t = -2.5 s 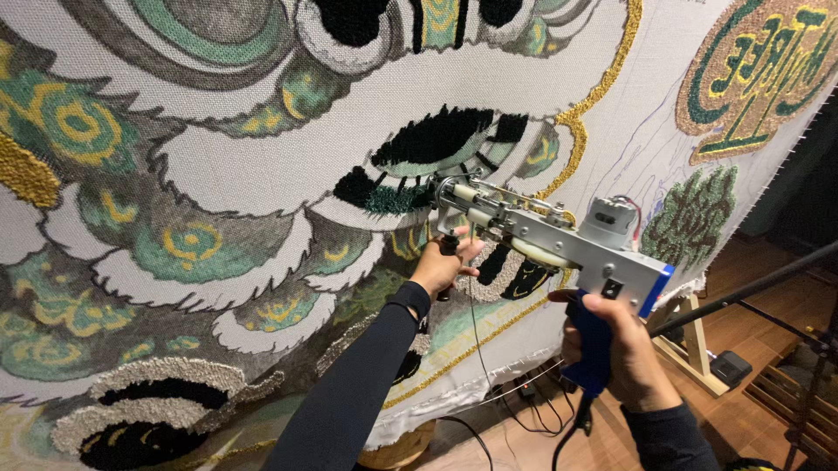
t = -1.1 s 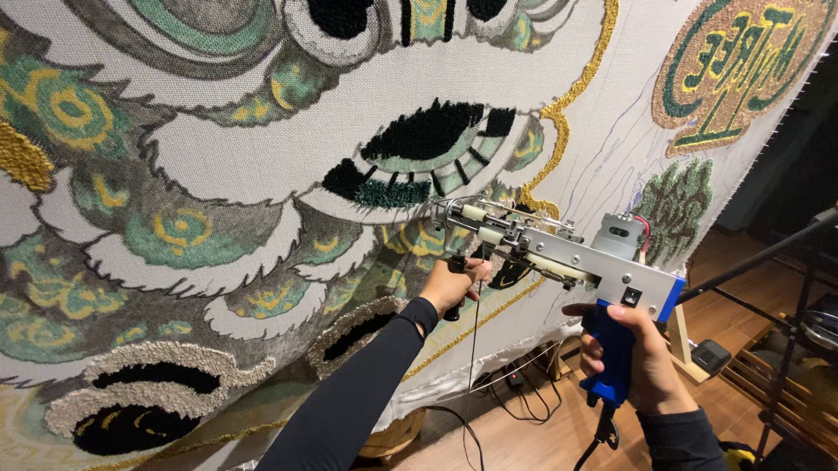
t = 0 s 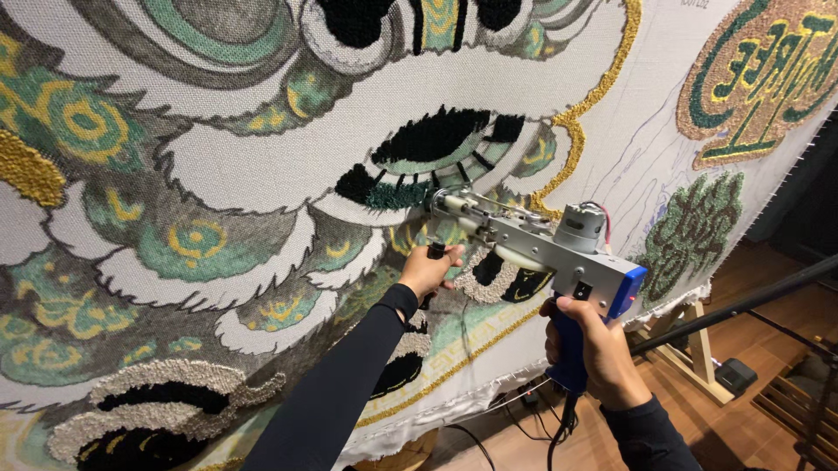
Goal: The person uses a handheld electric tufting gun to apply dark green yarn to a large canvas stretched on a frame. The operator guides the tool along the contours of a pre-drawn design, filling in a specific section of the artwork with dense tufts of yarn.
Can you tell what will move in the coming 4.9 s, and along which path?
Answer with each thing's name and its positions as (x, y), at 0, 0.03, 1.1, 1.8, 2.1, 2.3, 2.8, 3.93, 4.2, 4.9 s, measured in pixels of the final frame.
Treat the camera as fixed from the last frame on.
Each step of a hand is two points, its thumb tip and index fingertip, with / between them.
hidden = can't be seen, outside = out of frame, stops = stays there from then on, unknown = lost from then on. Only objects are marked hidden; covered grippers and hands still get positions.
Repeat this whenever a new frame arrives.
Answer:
silver and blue tufting gun: (557, 253) (556, 252) (561, 250) (614, 269) (635, 276) (627, 276) (606, 276) (564, 258) (564, 254) (567, 248)
left hand: (461, 249)/(458, 252) (461, 248)/(459, 251) (462, 237)/(458, 239) (508, 258)/(508, 262) (518, 272)/(512, 273) (514, 271)/(513, 265) (502, 276)/(501, 279) (469, 249)/(468, 248) (467, 243)/(468, 245) (467, 237)/(467, 234)
right hand: (564, 302)/(549, 315) (565, 301)/(549, 315) (567, 295)/(549, 312) (650, 321)/(598, 314) (678, 332)/(611, 322) (667, 334)/(606, 327) (643, 327)/(605, 327) (576, 308)/(554, 320) (577, 299)/(553, 314) (579, 293)/(560, 307)

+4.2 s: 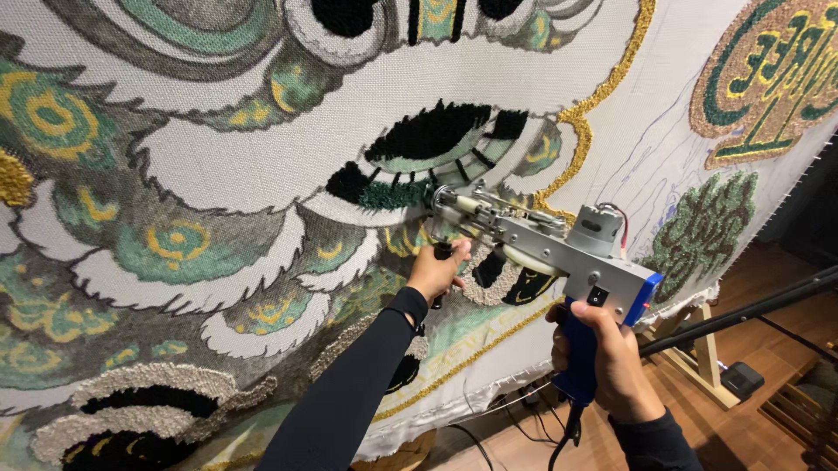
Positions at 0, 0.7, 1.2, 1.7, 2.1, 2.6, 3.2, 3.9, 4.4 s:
silver and blue tufting gun: (568, 258) (572, 252) (576, 256) (623, 274) (636, 283) (615, 282) (601, 277) (568, 256) (572, 253)
left hand: (467, 244)/(468, 246) (467, 239)/(468, 235) (476, 240)/(473, 231) (507, 264)/(509, 268) (518, 276)/(518, 271) (509, 281)/(511, 279) (502, 276)/(501, 273) (477, 253)/(474, 250) (478, 248)/(478, 245)
right hand: (581, 306)/(555, 321) (583, 300)/(563, 314) (585, 306)/(569, 325) (665, 329)/(603, 325) (676, 343)/(613, 336) (655, 339)/(597, 336) (633, 330)/(586, 330) (581, 305)/(559, 320) (586, 303)/(562, 317)

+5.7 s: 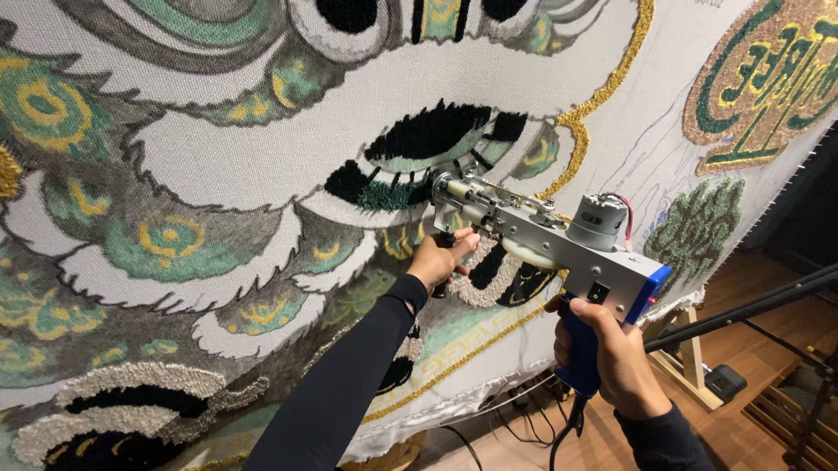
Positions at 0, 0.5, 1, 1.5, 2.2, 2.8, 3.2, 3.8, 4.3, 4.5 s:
silver and blue tufting gun: (571, 250) (597, 261) (646, 278) (620, 280) (598, 269) (565, 260) (557, 260) (562, 255) stops
left hand: (475, 239)/(471, 232) (497, 249)/(489, 236) (522, 265)/(524, 266) (505, 279)/(510, 283) (495, 267)/(494, 268) (476, 251)/(476, 252) (467, 248)/(467, 255) (466, 242)/(464, 241) stops
right hand: (578, 302)/(570, 313) (622, 319)/(576, 310) (697, 342)/(626, 331) (662, 337)/(605, 335) (633, 321)/(584, 323) (581, 312)/(573, 335) (568, 313)/(554, 321) (574, 308)/(555, 321) stops

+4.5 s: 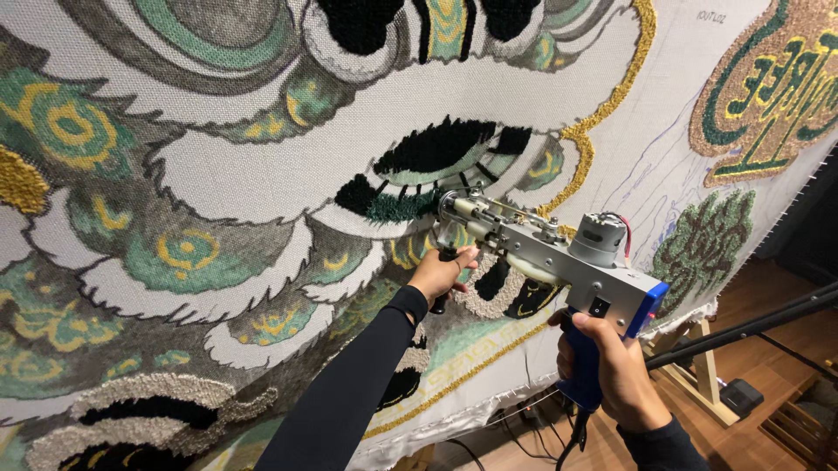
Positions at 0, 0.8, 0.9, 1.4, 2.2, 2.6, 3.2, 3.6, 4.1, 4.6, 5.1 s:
silver and blue tufting gun: (571, 264) (577, 266) (584, 267) (646, 290) (630, 297) (619, 292) (571, 273) (565, 271) (573, 267) stops
left hand: (474, 250)/(474, 248) (478, 253)/(479, 245) (484, 254)/(481, 244) (524, 279)/(531, 282) (513, 289)/(518, 289) (504, 289)/(511, 291) (477, 261)/(458, 272) (473, 256)/(474, 263) (475, 255)/(473, 258) (477, 251)/(476, 256) (476, 251)/(477, 248)
right hand: (581, 318)/(563, 330) (588, 321)/(577, 336) (596, 323)/(587, 341) (691, 353)/(634, 348) (670, 354)/(627, 358) (658, 346)/(619, 358) (586, 324)/(583, 339) (578, 323)/(562, 335) (583, 319)/(564, 334) (585, 319)/(566, 333) (588, 319)/(574, 335)

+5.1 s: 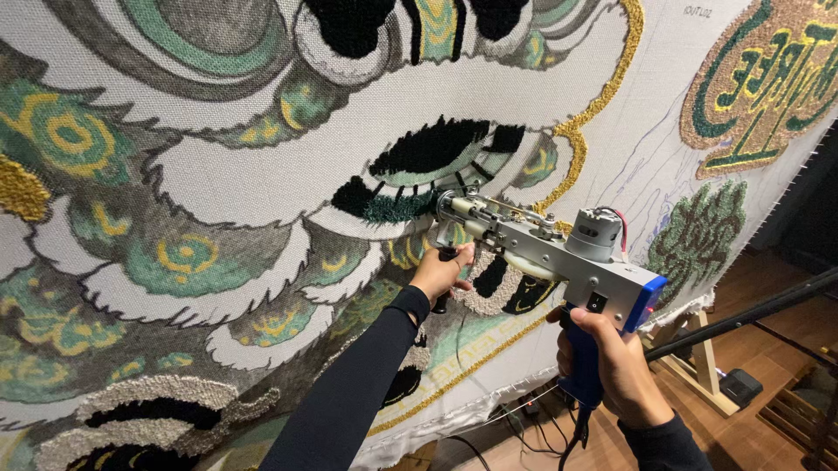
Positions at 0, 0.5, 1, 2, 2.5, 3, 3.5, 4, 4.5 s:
silver and blue tufting gun: (567, 260) (574, 262) (640, 283) (615, 284) (578, 267) (554, 265) (559, 270) (623, 276) (660, 291)
left hand: (470, 248)/(471, 246) (478, 251)/(476, 242) (519, 274)/(522, 280) (508, 281)/(509, 280) (485, 265)/(485, 265) (458, 257)/(453, 267) (469, 253)/(466, 256) (507, 270)/(516, 274) (540, 281)/(524, 294)
right hand: (578, 312)/(566, 328) (589, 318)/(581, 333) (686, 346)/(625, 336) (657, 339)/(602, 335) (602, 318)/(591, 341) (568, 316)/(563, 323) (572, 327)/(571, 333) (663, 330)/(615, 327) (717, 353)/(653, 342)

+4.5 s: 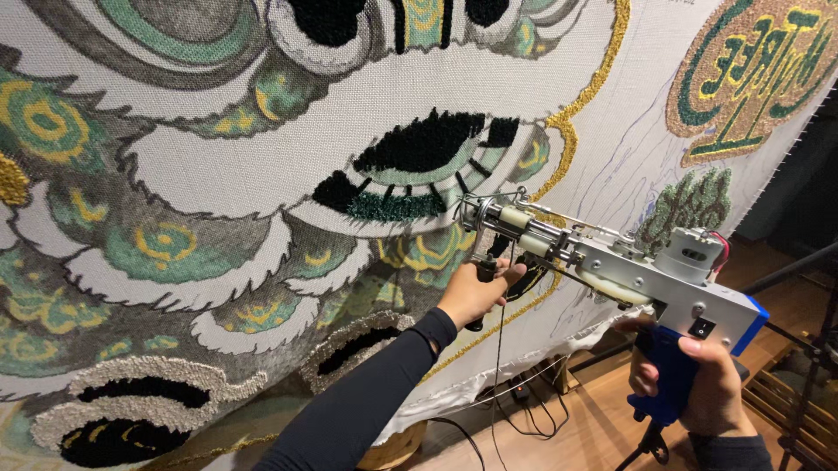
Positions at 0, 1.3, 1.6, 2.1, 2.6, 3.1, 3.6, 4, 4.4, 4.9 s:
silver and blue tufting gun: (639, 279) (601, 270) (596, 268) (579, 266) (534, 263) (526, 252) (525, 253) (524, 252) (516, 252) (530, 247)
left hand: (522, 270)/(507, 282) (498, 280)/(494, 283) (495, 278)/(491, 282) (489, 264)/(488, 265) (462, 247)/(463, 263) (453, 232)/(455, 245) (456, 235)/(458, 246) (452, 233)/(457, 234) stops
right hand: (691, 340)/(632, 329) (637, 324)/(595, 318) (631, 322)/(584, 317) (596, 322)/(578, 320) (556, 324)/(562, 308) (544, 309)/(553, 316) (545, 313)/(552, 306) (544, 312)/(553, 299) (540, 310)/(550, 287) (548, 310)/(559, 309)

